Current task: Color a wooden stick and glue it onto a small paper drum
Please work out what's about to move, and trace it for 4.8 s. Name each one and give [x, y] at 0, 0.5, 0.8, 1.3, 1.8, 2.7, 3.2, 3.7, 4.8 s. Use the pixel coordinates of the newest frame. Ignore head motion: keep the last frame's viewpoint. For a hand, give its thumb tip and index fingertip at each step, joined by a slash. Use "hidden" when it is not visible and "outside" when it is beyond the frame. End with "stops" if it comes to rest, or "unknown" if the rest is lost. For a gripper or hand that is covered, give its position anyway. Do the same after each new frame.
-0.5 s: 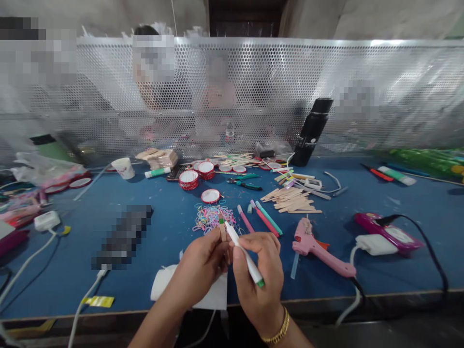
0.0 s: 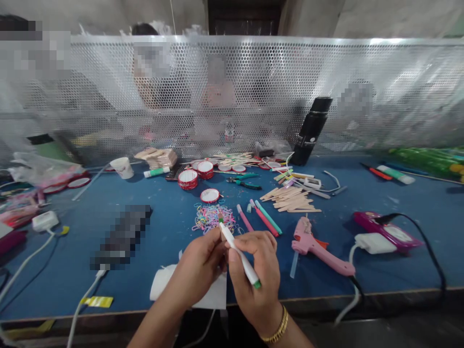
white marker with green end: [241, 256] [243, 254] [241, 255] [244, 254] [244, 254] [246, 256] [245, 256] [242, 256] [243, 243]
right hand: [236, 251]/[234, 250] [238, 250]/[236, 248] [236, 250]/[233, 249] [239, 250]/[237, 248] [240, 249]/[238, 248] [241, 250]/[238, 248] [240, 251]/[238, 250] [237, 251]/[235, 252] [235, 245]/[229, 234]

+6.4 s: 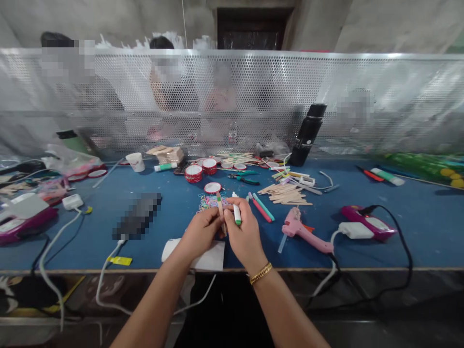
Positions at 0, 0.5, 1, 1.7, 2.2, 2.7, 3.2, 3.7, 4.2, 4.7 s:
white marker with green end: [236, 210] [238, 219] [213, 245] [258, 224] [241, 208] [241, 220] [239, 220] stops
wooden stick with colored tip: [220, 205] [225, 214] [175, 204] [213, 209] [216, 210] [218, 207] [219, 209] stops
white folded paper towel: [194, 254] [194, 254] [190, 254] [221, 259] stops
left hand: [227, 215]/[223, 228] [223, 220]/[224, 230] [185, 209]/[188, 216] [220, 212]/[222, 223] [222, 214]/[224, 225] [223, 217]/[223, 228] stops
right hand: [227, 211]/[226, 205] [231, 220]/[228, 212] [199, 262]/[201, 245] [239, 225]/[242, 221] [250, 203]/[235, 198] [235, 210]/[235, 216] [234, 209]/[234, 218] [234, 210]/[232, 216] [234, 211]/[231, 216] [232, 212]/[231, 215]

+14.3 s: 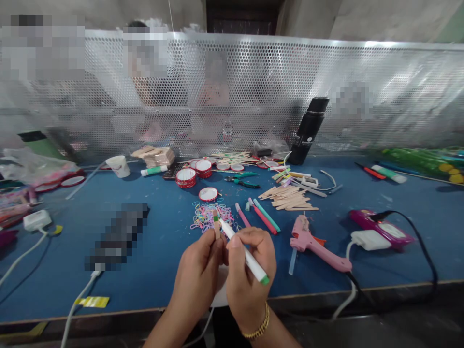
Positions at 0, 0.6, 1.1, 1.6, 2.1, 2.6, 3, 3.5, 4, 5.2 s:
wooden stick with colored tip: [218, 229] [217, 229] [219, 229] [218, 229] [218, 229] [218, 229] [218, 229] [219, 227] [225, 218] [236, 208]
left hand: [223, 240]/[222, 254] [223, 241]/[220, 256] [224, 240]/[222, 255] [225, 241]/[225, 253] [223, 241]/[221, 256] [223, 241]/[224, 254] [224, 241]/[224, 252] [223, 239]/[223, 249] [234, 233]/[235, 238] [243, 218]/[243, 228]
right hand: [237, 239]/[235, 243] [235, 240]/[233, 243] [237, 238]/[236, 241] [236, 239]/[233, 242] [236, 238]/[236, 242] [237, 239]/[236, 242] [234, 239]/[234, 243] [240, 241]/[228, 232] [242, 242]/[230, 226] [236, 245]/[235, 234]

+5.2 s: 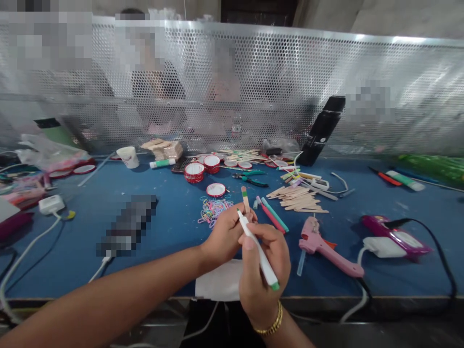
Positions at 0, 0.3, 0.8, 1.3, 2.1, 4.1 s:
white marker with green end: [258, 250] [263, 244] [263, 239] [261, 240] [264, 230] [259, 227]
wooden stick with colored tip: [246, 204] [242, 205] [239, 212] [235, 226] [232, 222] [238, 226]
left hand: [253, 214]/[253, 224] [252, 214]/[249, 227] [251, 218]/[247, 230] [243, 226]/[238, 242] [240, 223]/[234, 238] [152, 199]/[148, 177]
right hand: [248, 241]/[247, 229] [253, 235]/[252, 226] [254, 229]/[252, 223] [254, 227]/[250, 231] [253, 222]/[250, 210] [244, 221]/[249, 212]

